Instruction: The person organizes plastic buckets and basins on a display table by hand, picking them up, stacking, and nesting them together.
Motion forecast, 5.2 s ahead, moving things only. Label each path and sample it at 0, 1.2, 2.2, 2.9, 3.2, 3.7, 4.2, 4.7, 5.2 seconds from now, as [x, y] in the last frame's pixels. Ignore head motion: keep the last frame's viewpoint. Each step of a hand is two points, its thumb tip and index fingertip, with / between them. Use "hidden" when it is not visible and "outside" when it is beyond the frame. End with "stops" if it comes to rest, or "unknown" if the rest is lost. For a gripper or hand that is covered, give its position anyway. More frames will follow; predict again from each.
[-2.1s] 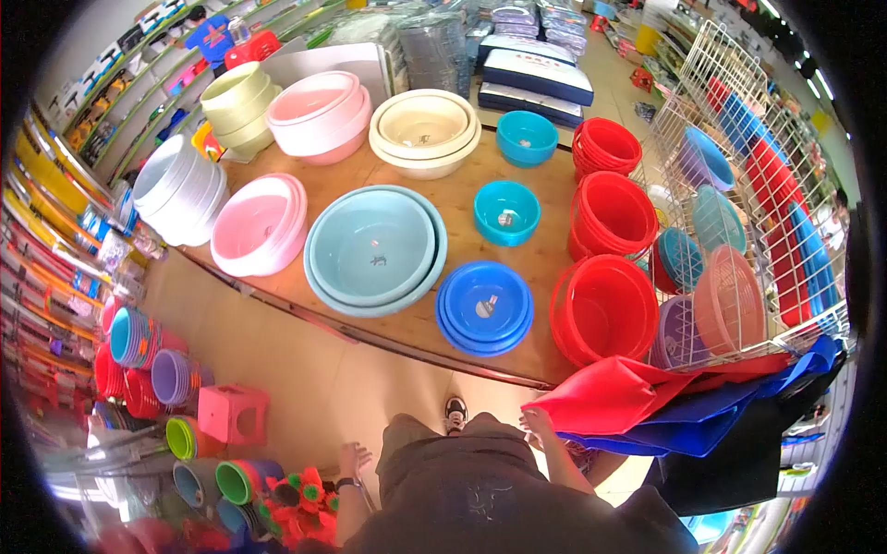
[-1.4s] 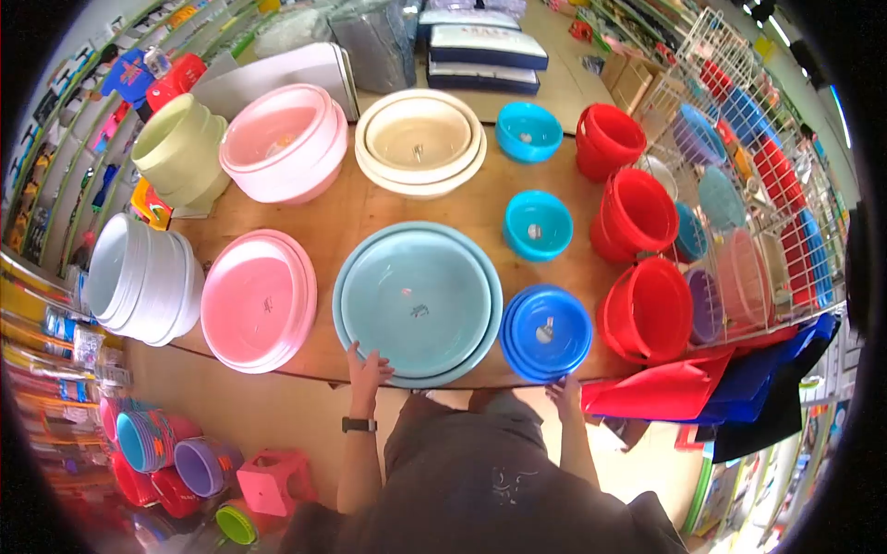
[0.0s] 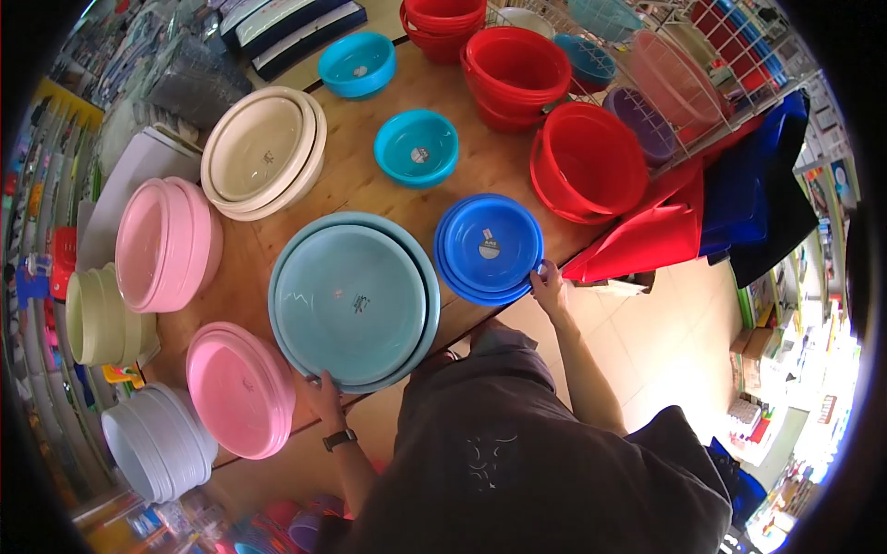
large red plastic bucket: [589, 162] [588, 161] [529, 169] [332, 304] [345, 314] [343, 315] [335, 318] stops
left hand: [322, 369]/[306, 365] [580, 180]/[563, 181] [516, 225]/[508, 210] [381, 390]/[372, 387] [365, 380]/[364, 380] [365, 373]/[367, 372] stops
right hand: [531, 273]/[542, 260] [601, 221]/[599, 212] [593, 249]/[580, 234] [579, 235]/[565, 230] [570, 214]/[556, 214] [541, 78]/[544, 94] [541, 85]/[542, 90] [539, 84]/[534, 89] [544, 72]/[541, 76]

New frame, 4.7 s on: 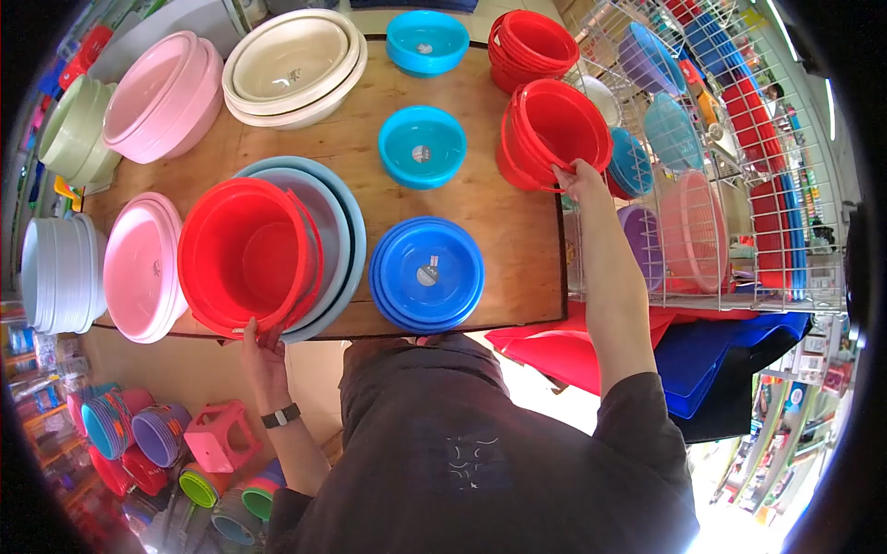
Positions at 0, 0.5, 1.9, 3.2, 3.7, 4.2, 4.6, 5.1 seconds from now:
large red plastic bucket: [249, 258] [250, 257] [271, 258] stops
nested pair of red buckets: [557, 130] [563, 124] [555, 155] [620, 132] [626, 283] [611, 301] [633, 296] [609, 292]
left hand: [250, 320]/[253, 318] [250, 320]/[255, 317] [514, 180]/[507, 185] [595, 133]/[595, 132] [561, 254]/[543, 208] [527, 268]/[519, 249] [541, 268]/[535, 251] [541, 271]/[533, 245]
right hand: [571, 159]/[564, 161] [581, 151]/[576, 154] [600, 180]/[607, 181] [648, 161]/[645, 156] [650, 304]/[658, 289] [634, 304]/[638, 297] [639, 333]/[643, 323] [652, 340]/[654, 324]

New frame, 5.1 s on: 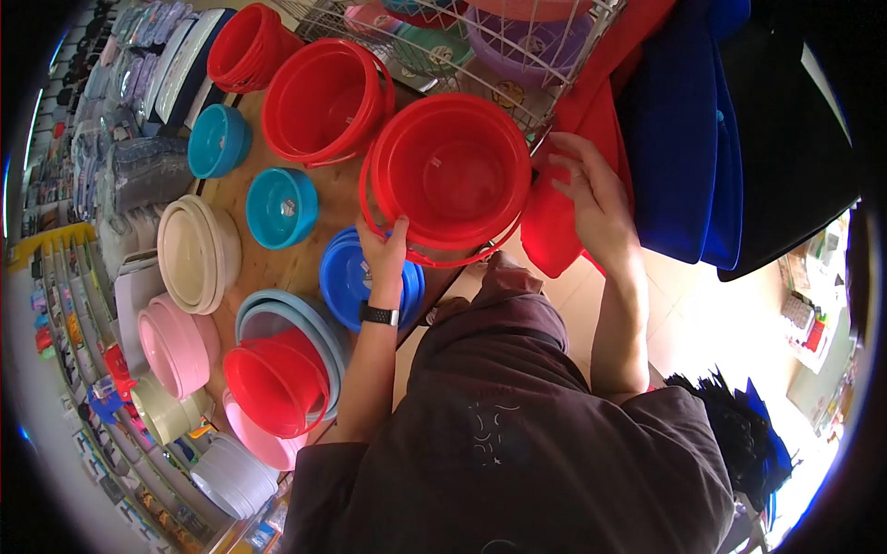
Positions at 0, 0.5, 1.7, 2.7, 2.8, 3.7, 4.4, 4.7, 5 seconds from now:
red bucket with handle and sticker: [326, 101] [326, 101] [323, 100] [323, 97] [323, 96] [317, 95] [290, 94] [250, 84] [243, 71]
left hand: [400, 214]/[373, 201] [407, 210]/[405, 200] [344, 149]/[320, 148] [338, 147]/[317, 146] [336, 150]/[314, 146] [326, 145]/[304, 145] [292, 135]/[272, 140] [248, 133]/[225, 139] [222, 171]/[199, 165]
right hand: [574, 163]/[554, 138] [567, 172]/[550, 151] [529, 191]/[525, 167] unknown

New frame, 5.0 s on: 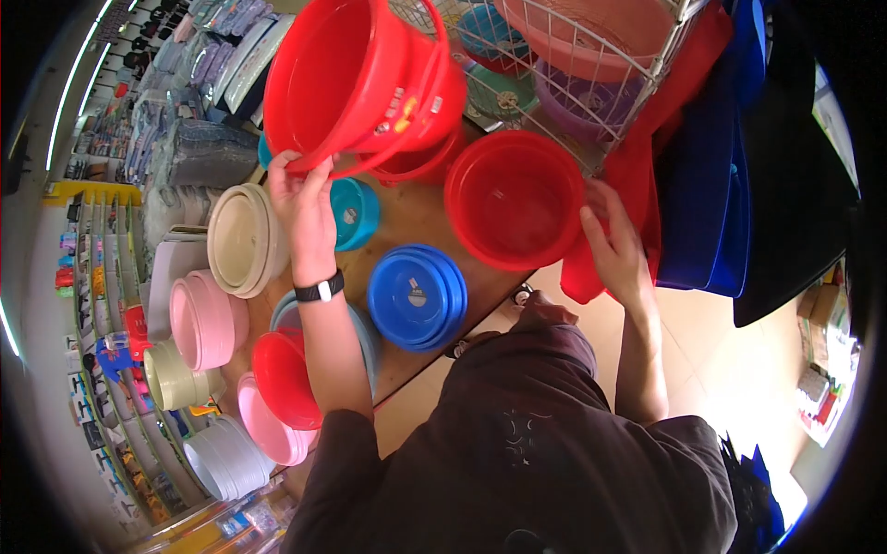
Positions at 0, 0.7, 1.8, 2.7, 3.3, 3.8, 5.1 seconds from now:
red bucket with handle and sticker: [360, 80] [510, 178] [515, 198] [507, 208] stops
plain red plastic bucket: [420, 159] [420, 159] [420, 159] [405, 124] [396, 86] [500, 175] [489, 208]
left hand: [323, 160]/[301, 149] [485, 251]/[468, 230] [504, 269]/[482, 229] [408, 159]/[390, 159] [356, 187]/[340, 178] [484, 261]/[467, 249] [450, 289]/[409, 263]
right hand: [587, 211]/[593, 184] [598, 223]/[628, 188] [588, 227]/[617, 183] [595, 229]/[623, 186] [612, 219]/[626, 184] [638, 219]/[643, 186] [550, 232]/[570, 181]

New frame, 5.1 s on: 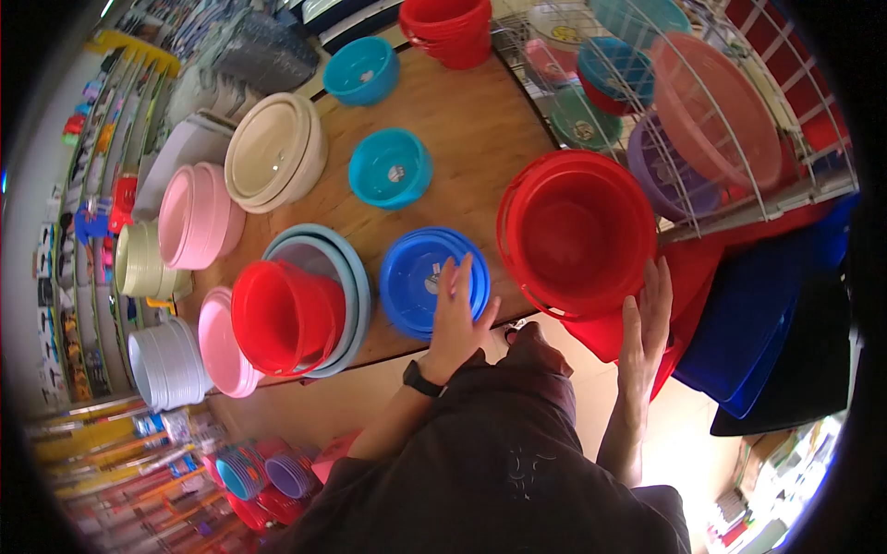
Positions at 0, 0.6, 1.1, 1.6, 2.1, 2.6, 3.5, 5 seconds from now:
large red plastic bucket: [287, 317] [260, 320] [275, 317] [283, 317] stops
small red bucket with heart print: [445, 17] [445, 17] [445, 17] [445, 17] [448, 12] [462, 12] [466, 13] [455, 14]
left hand: [494, 301]/[466, 258] [243, 356]/[227, 351] [249, 363]/[251, 360] [255, 359]/[255, 357] [269, 361]/[245, 363] [278, 361]/[258, 365] stops
right hand: [631, 300]/[663, 261] [394, 333]/[393, 306] [292, 372]/[294, 339] [328, 239]/[333, 230] [434, 38]/[448, 23] [448, 35]/[465, 21] [464, 30]/[476, 32] [462, 19]/[482, 26]

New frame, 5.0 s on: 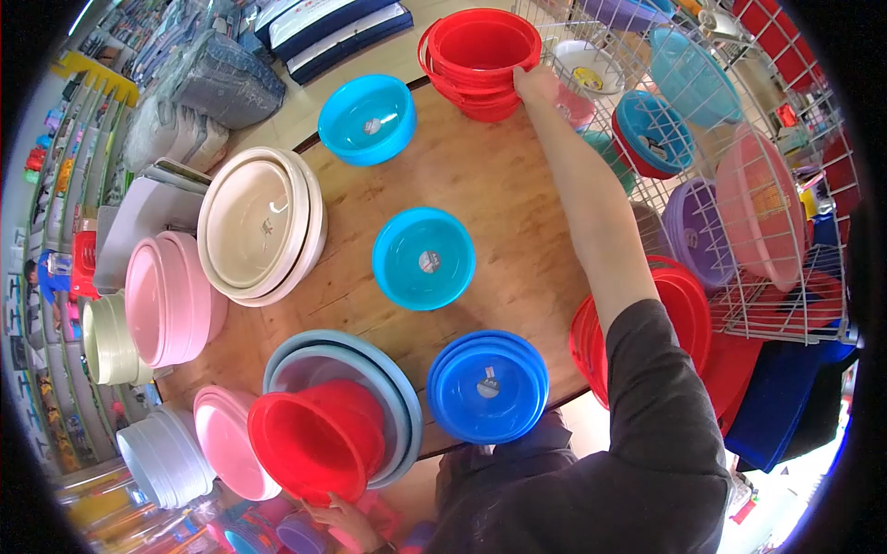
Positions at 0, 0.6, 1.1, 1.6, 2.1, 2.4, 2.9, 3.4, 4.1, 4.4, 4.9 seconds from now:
small red bucket with heart print: [484, 51] [483, 48] [476, 52] [472, 51] [479, 20] outside [574, 205] [580, 214] [600, 232] [590, 231] [580, 217]
right hand: [514, 67]/[532, 76] [511, 61]/[514, 61] [512, 39]/[527, 35] outside/[496, 3] outside outside [650, 122]/[642, 120] [613, 168]/[611, 167] [572, 237]/[575, 220] [562, 247]/[563, 233] [564, 249]/[561, 237]

